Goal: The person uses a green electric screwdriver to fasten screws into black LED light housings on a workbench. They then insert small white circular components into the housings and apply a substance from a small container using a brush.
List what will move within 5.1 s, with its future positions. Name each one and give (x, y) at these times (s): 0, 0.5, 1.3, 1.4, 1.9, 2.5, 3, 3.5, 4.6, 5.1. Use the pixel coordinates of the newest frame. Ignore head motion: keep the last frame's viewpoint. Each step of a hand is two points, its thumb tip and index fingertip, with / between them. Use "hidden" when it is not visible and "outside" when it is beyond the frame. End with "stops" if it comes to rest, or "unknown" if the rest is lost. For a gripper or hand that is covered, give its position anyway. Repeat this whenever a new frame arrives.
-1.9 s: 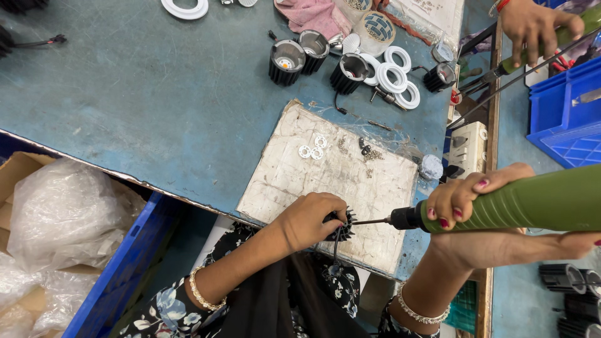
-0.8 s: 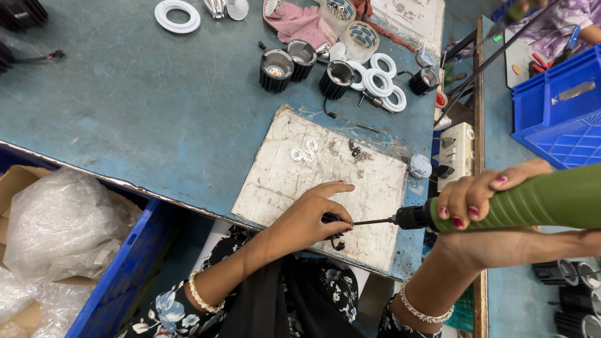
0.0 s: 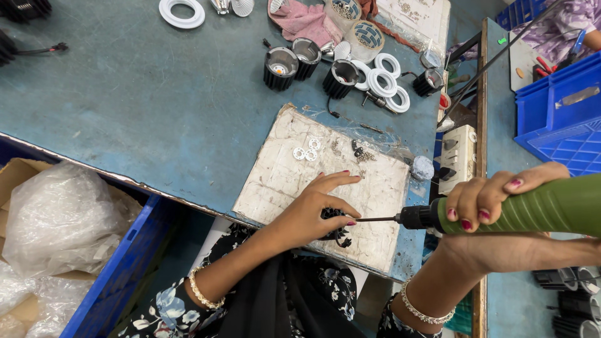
green electric screwdriver: (516, 208) (511, 206) (508, 204) (511, 201) (519, 204) (498, 240) (483, 229) (472, 210) (486, 221) (481, 208)
left hand: (350, 224)/(355, 219) (336, 218)/(342, 213) (339, 224)/(341, 217) stops
right hand: outside/(506, 208) outside/(496, 209) outside/(495, 204) (599, 244)/(499, 202) outside/(515, 208) (580, 313)/(473, 239) (534, 285)/(448, 225) (520, 269)/(426, 204) (543, 285)/(438, 217) (524, 264)/(432, 203)

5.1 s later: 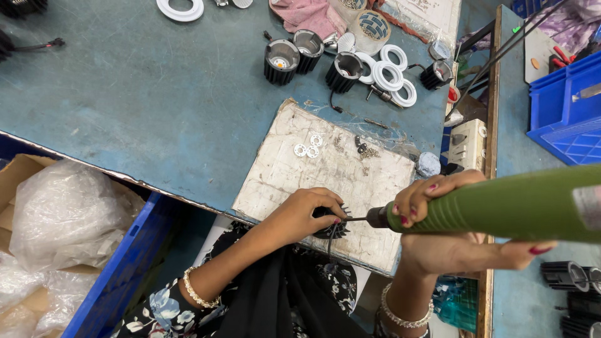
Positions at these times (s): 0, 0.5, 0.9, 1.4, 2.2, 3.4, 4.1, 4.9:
green electric screwdriver: (488, 207) (490, 206) (492, 208) (496, 206) (500, 190) (500, 198) (495, 184) (491, 193)
right hand: (533, 266)/(436, 200) (547, 269)/(438, 207) (557, 274)/(437, 207) (557, 265)/(440, 207) (554, 233)/(459, 189) (565, 250)/(454, 192) (555, 237)/(445, 190) (548, 241)/(442, 182)

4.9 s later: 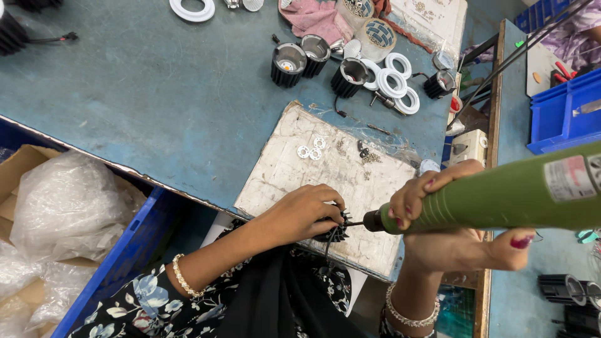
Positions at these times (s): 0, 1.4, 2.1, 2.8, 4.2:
green electric screwdriver: (486, 198) (488, 212) (493, 183) (492, 183) (493, 205)
right hand: (541, 246)/(439, 188) (529, 271)/(438, 197) (536, 230)/(445, 177) (538, 226)/(445, 175) (543, 266)/(442, 197)

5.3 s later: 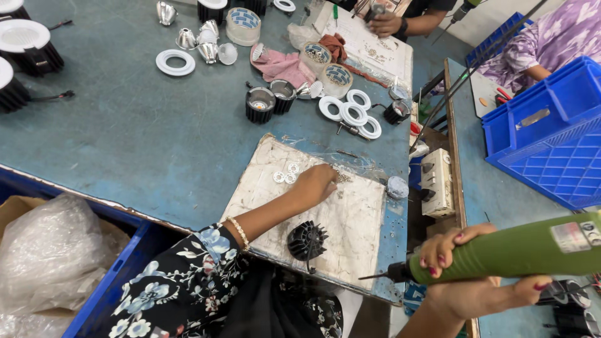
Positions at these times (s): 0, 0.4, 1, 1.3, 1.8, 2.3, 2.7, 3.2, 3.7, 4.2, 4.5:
green electric screwdriver: (498, 254) (493, 253) (491, 256) (491, 258) (489, 258) (486, 241) (473, 228) (470, 234) (462, 232) (454, 223) (438, 216)
left hand: (337, 188)/(335, 182) (340, 186)/(336, 181) (336, 185)/(340, 179) (336, 182)/(340, 173) (354, 199)/(353, 195) (313, 236)/(318, 230) (313, 247)/(318, 229) (316, 251)/(322, 230) (318, 252)/(323, 227) (303, 245)/(317, 215) (302, 265)/(312, 214)
right hand: (546, 292)/(457, 251) (537, 284)/(450, 247) (530, 288)/(447, 249) (535, 291)/(449, 254) (538, 294)/(450, 255) (569, 292)/(471, 242) (550, 283)/(454, 232) (546, 290)/(454, 239) (542, 292)/(441, 230) (531, 279)/(441, 221) (512, 266)/(426, 212)

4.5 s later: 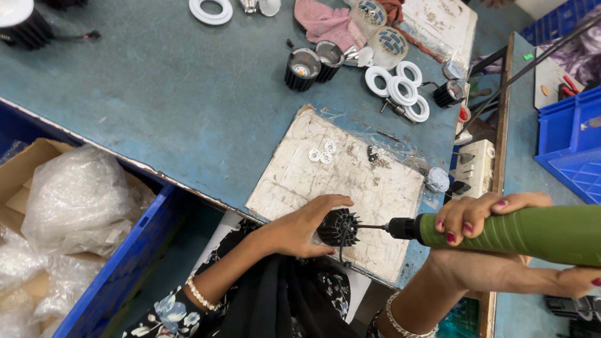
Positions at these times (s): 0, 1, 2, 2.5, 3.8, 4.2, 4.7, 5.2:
green electric screwdriver: (507, 233) (470, 221) (471, 216) (469, 215) (452, 214) (459, 215) (480, 237) (501, 242)
left hand: (332, 253)/(350, 202) (338, 253)/(341, 201) (335, 252)/(342, 221) (336, 252)/(341, 222) (336, 249)/(338, 212) stops
right hand: (595, 307)/(493, 226) (523, 272)/(455, 210) (525, 273)/(455, 205) (531, 267)/(459, 205) (496, 268)/(432, 200) (511, 275)/(433, 205) (515, 298)/(450, 218) (582, 311)/(497, 227)

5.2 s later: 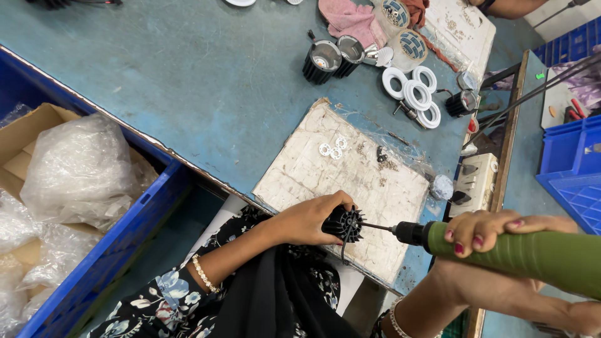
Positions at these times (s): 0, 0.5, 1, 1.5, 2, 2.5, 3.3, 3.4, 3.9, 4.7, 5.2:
green electric screwdriver: (512, 253) (521, 259) (525, 263) (533, 271) (513, 288) (446, 296) (450, 271) (452, 271) (446, 265) (432, 258) (426, 253)
black finned LED housing: (342, 223) (341, 224) (344, 224) (344, 222) (349, 216) (353, 217) (351, 220) (351, 220) (351, 219) (347, 221) (344, 223)
left hand: (340, 247)/(348, 208) (350, 242)/(355, 225) (356, 239)/(356, 232) (347, 234)/(356, 203) (340, 240)/(353, 202) (343, 243)/(352, 204) (342, 247)/(350, 206) (343, 247)/(351, 206) (343, 249)/(354, 199) (339, 247)/(352, 193) (339, 247)/(342, 195)
right hand: (591, 326)/(508, 238) (600, 332)/(514, 246) outside/(514, 257) outside/(524, 259) (554, 292)/(524, 291) (510, 298)/(493, 311) (512, 279)/(486, 294) (511, 279)/(486, 293) (510, 275)/(487, 287) (486, 268)/(467, 277) (483, 268)/(467, 275)

